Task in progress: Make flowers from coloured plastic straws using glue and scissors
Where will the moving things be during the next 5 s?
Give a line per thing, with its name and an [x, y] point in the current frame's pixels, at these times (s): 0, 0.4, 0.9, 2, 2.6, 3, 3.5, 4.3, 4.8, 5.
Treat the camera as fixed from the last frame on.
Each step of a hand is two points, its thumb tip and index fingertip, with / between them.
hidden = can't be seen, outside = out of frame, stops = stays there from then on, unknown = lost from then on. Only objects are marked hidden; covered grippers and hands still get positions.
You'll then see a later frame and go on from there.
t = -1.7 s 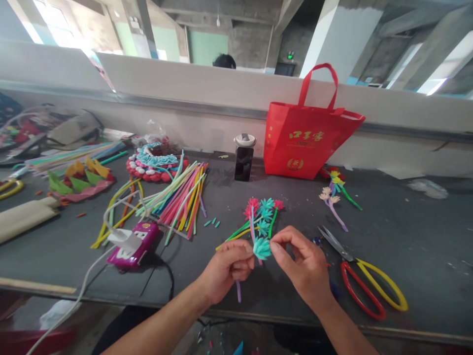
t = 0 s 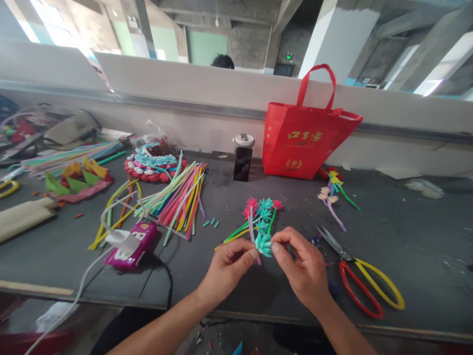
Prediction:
left hand: [261, 251]/[260, 262] [263, 253]/[264, 256] [260, 251]/[261, 254] [260, 252]/[258, 257] [266, 259]/[261, 276] [264, 253]/[258, 271] [262, 255]/[260, 269] [261, 249]/[264, 257] [261, 252]/[263, 253] [261, 250]/[265, 249]

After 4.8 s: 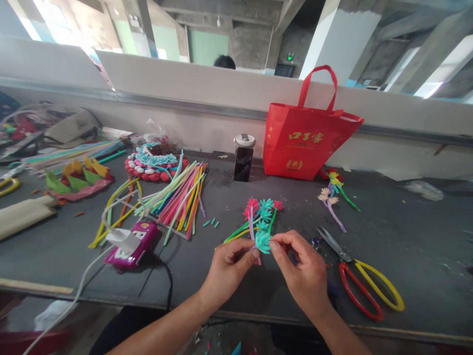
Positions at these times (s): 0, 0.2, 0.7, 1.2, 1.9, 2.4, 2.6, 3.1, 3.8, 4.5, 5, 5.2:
teal straw flower with purple stem: [262, 244] [265, 243] [263, 244] [264, 248] [261, 241] [262, 243] [255, 232] [257, 236] [260, 243] [240, 224] [235, 220] [243, 226]
left hand: [262, 252]/[264, 253] [262, 250]/[265, 249] [261, 249]/[264, 253] [263, 251]/[264, 256] [259, 245]/[262, 251] [261, 248]/[262, 253] [253, 240]/[253, 249] [255, 244]/[257, 251] [259, 249]/[259, 256] [238, 232]/[239, 242] [233, 226]/[231, 240] [239, 229]/[235, 244]
right hand: [274, 244]/[271, 248] [277, 242]/[272, 247] [277, 245]/[270, 247] [276, 245]/[271, 254] [278, 242]/[275, 244] [275, 244]/[272, 249] [282, 241]/[276, 239] [271, 245]/[268, 245] [269, 248]/[268, 255] [264, 239]/[257, 238] [257, 231]/[252, 226] [262, 229]/[260, 222]

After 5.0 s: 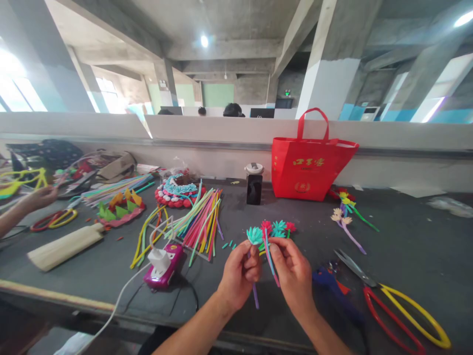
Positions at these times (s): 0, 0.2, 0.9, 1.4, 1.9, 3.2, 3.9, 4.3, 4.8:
teal straw flower with purple stem: [254, 238] [262, 243] [275, 249] [265, 246] [251, 232] [259, 238] [259, 238] [261, 239] [264, 243]
scissors with red and yellow handles: [378, 291] [378, 291] [378, 291] [378, 291] [378, 291] [378, 291] [381, 293] [392, 279] [322, 257]
left hand: [253, 243]/[252, 256] [259, 245]/[256, 259] [271, 253]/[267, 267] [262, 254]/[257, 269] [252, 240]/[257, 248] [262, 247]/[261, 254] [261, 247]/[259, 256] [262, 248]/[260, 258] [264, 252]/[262, 260]
right hand: [274, 247]/[269, 243] [278, 245]/[276, 239] [288, 244]/[286, 249] [299, 243]/[293, 260] [265, 265]/[264, 252] [384, 283]/[379, 270] [394, 313]/[391, 299] [404, 294]/[395, 287] [306, 262]/[311, 242]

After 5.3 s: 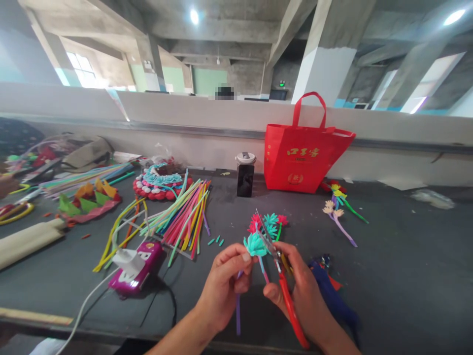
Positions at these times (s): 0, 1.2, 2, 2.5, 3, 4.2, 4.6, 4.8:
scissors with red and yellow handles: [279, 268] [283, 271] [306, 262] [298, 267] [285, 273] [306, 265] [289, 270] [283, 271]
left hand: [251, 256]/[248, 270] [255, 261]/[255, 268] [254, 253]/[258, 264] [253, 250]/[255, 270] [254, 254]/[249, 275] [257, 254]/[259, 270] [250, 247]/[253, 262] [252, 249]/[256, 262]
right hand: [263, 286]/[272, 249] [261, 284]/[270, 253] [287, 262]/[290, 244] [279, 270]/[282, 248] [264, 278]/[271, 251] [287, 263]/[288, 245] [271, 275]/[279, 252] [265, 281]/[275, 253]

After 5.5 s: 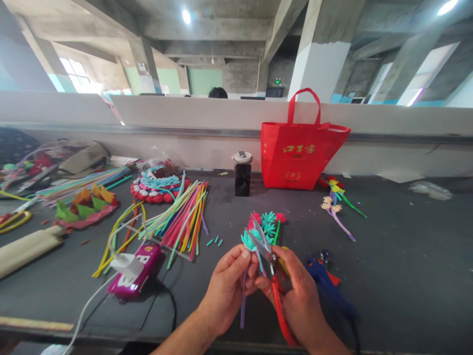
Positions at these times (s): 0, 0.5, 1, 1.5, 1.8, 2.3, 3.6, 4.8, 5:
teal straw flower with purple stem: [250, 243] [250, 242] [249, 239] [250, 239] [251, 243] [254, 247] [256, 250] [256, 247] [253, 244]
scissors with red and yellow handles: [273, 273] [274, 273] [310, 260] [296, 264] [286, 267] [279, 273] [280, 274] [298, 268] [296, 268]
right hand: [261, 275]/[267, 251] [262, 275]/[268, 252] [298, 255]/[298, 240] [283, 262]/[286, 242] [273, 267]/[277, 246] [265, 276]/[268, 250] [265, 277]/[269, 251] [281, 266]/[282, 246] [281, 268]/[281, 247]

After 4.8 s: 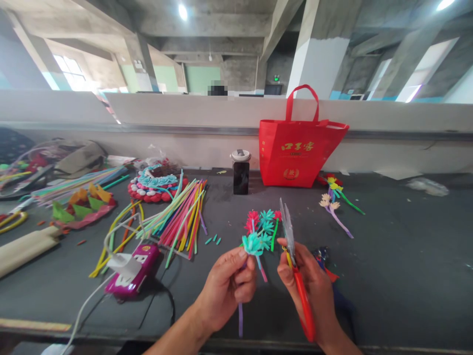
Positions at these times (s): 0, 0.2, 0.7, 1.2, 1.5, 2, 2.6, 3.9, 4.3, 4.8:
scissors with red and yellow handles: [295, 265] [293, 266] [280, 268] [277, 272] [277, 272] [281, 271] [279, 273] [278, 271] [278, 271] [304, 246]
left hand: [248, 253]/[249, 271] [248, 250]/[250, 265] [249, 251]/[254, 263] [251, 256]/[252, 265] [251, 257]/[254, 264] [250, 256]/[254, 264] [252, 257]/[255, 264] [254, 257]/[252, 263] [256, 260]/[253, 264] [249, 254]/[248, 260]
right hand: [279, 264]/[280, 244] [278, 266]/[278, 245] [266, 269]/[270, 248] [265, 273]/[267, 248] [265, 273]/[267, 247] [268, 271]/[273, 249] [266, 274]/[268, 250] [266, 275]/[270, 248] [265, 276]/[270, 249] [298, 248]/[303, 234]

